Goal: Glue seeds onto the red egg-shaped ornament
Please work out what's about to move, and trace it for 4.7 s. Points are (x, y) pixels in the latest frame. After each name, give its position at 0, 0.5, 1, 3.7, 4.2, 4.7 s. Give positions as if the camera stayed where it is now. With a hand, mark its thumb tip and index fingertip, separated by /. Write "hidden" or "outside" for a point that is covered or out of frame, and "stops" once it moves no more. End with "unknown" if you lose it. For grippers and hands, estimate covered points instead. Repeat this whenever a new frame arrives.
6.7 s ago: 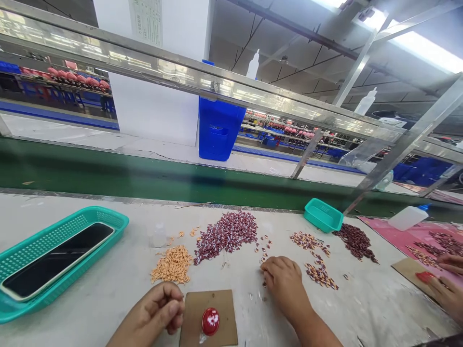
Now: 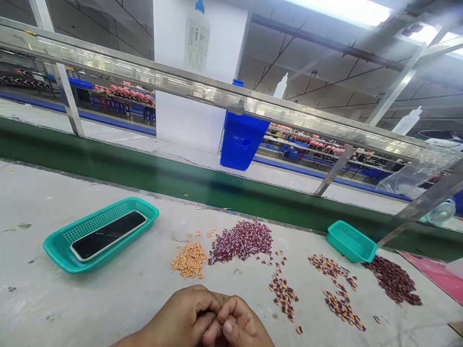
left hand: (216, 318)/(223, 337) (205, 320)/(201, 324) (207, 328)/(203, 329) unknown
right hand: (230, 327)/(223, 323) (230, 321)/(223, 324) (232, 319)/(220, 325) (283, 268)/(276, 266) (277, 260)/(272, 262) (255, 274)/(250, 273)

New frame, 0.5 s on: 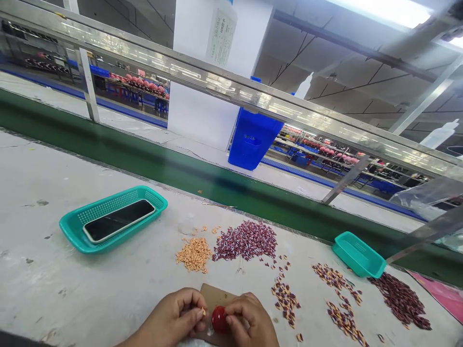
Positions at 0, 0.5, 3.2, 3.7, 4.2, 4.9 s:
purple seed piece: hidden hidden hidden hidden (255, 272) (226, 296)
right hand: (231, 318)/(224, 320) (232, 317)/(220, 321) (286, 272)/(279, 269) (280, 263)/(275, 264) (259, 275)/(254, 274) (233, 312)/(229, 306)

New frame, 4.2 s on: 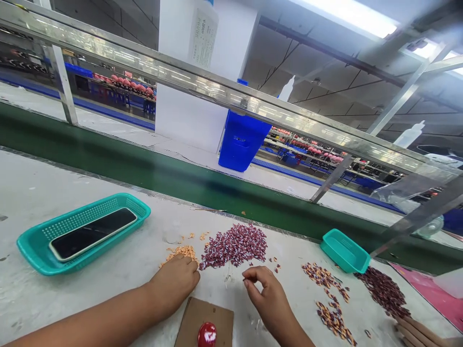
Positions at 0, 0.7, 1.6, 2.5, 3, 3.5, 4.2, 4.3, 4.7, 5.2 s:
purple seed piece: (244, 280) (211, 311) hidden hidden hidden hidden hidden hidden (200, 338) (196, 341)
orange seed piece: hidden hidden hidden hidden outside (187, 340) (191, 340) (189, 339) (190, 346) (191, 344)
left hand: (186, 279)/(192, 289) (204, 311)/(209, 324) outside outside outside (189, 340)/outside (193, 345)/outside (192, 344)/outside outside (189, 345)/outside
right hand: (248, 282)/(243, 281) (217, 329)/(214, 322) (239, 324)/(239, 320) unknown

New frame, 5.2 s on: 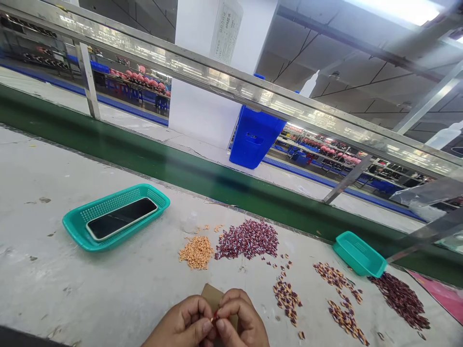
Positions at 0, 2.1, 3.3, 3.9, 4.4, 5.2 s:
purple seed piece: (216, 319) (218, 329) hidden hidden hidden hidden
left hand: (212, 321)/(207, 329) (219, 331)/(208, 325) (194, 261)/(195, 270) (194, 262)/(202, 272) (220, 285)/(229, 291) (214, 309)/(203, 310)
right hand: (220, 324)/(216, 322) (225, 328)/(220, 327) (279, 258)/(273, 258) (256, 283)/(253, 284) (240, 307)/(234, 303) (229, 323)/(218, 322)

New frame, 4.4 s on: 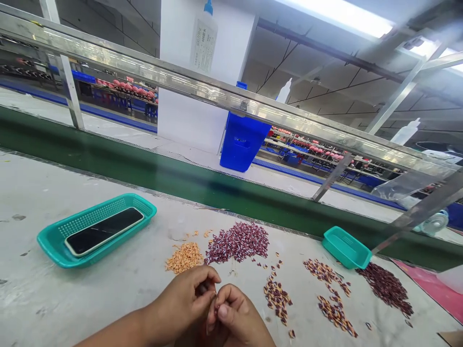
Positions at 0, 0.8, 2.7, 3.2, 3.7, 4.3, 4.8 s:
small clear glue bottle: (176, 228) (176, 228) (176, 228) (176, 228) (176, 228) (176, 228) (189, 309)
orange seed piece: hidden (193, 316) (200, 321) (201, 334) hidden hidden hidden
left hand: (207, 292)/(216, 296) (199, 317)/(189, 319) (200, 326)/(194, 325) (202, 341)/(191, 334) unknown
right hand: (223, 310)/(219, 308) (219, 330)/(208, 330) (208, 325)/(204, 325) (207, 341)/(202, 338) (271, 296)/(267, 298) (289, 296)/(284, 292) (293, 298)/(286, 294)

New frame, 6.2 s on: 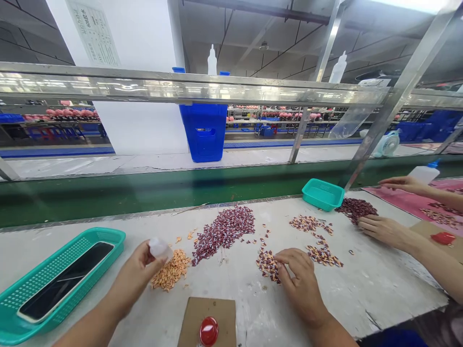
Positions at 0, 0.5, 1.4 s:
small clear glue bottle: (160, 250) (162, 229) (155, 243)
left hand: (168, 253)/(166, 248) (168, 233)/(164, 227) (171, 288)/(179, 293)
right hand: (277, 263)/(271, 260) (237, 243)/(227, 238) (219, 276)/(213, 280)

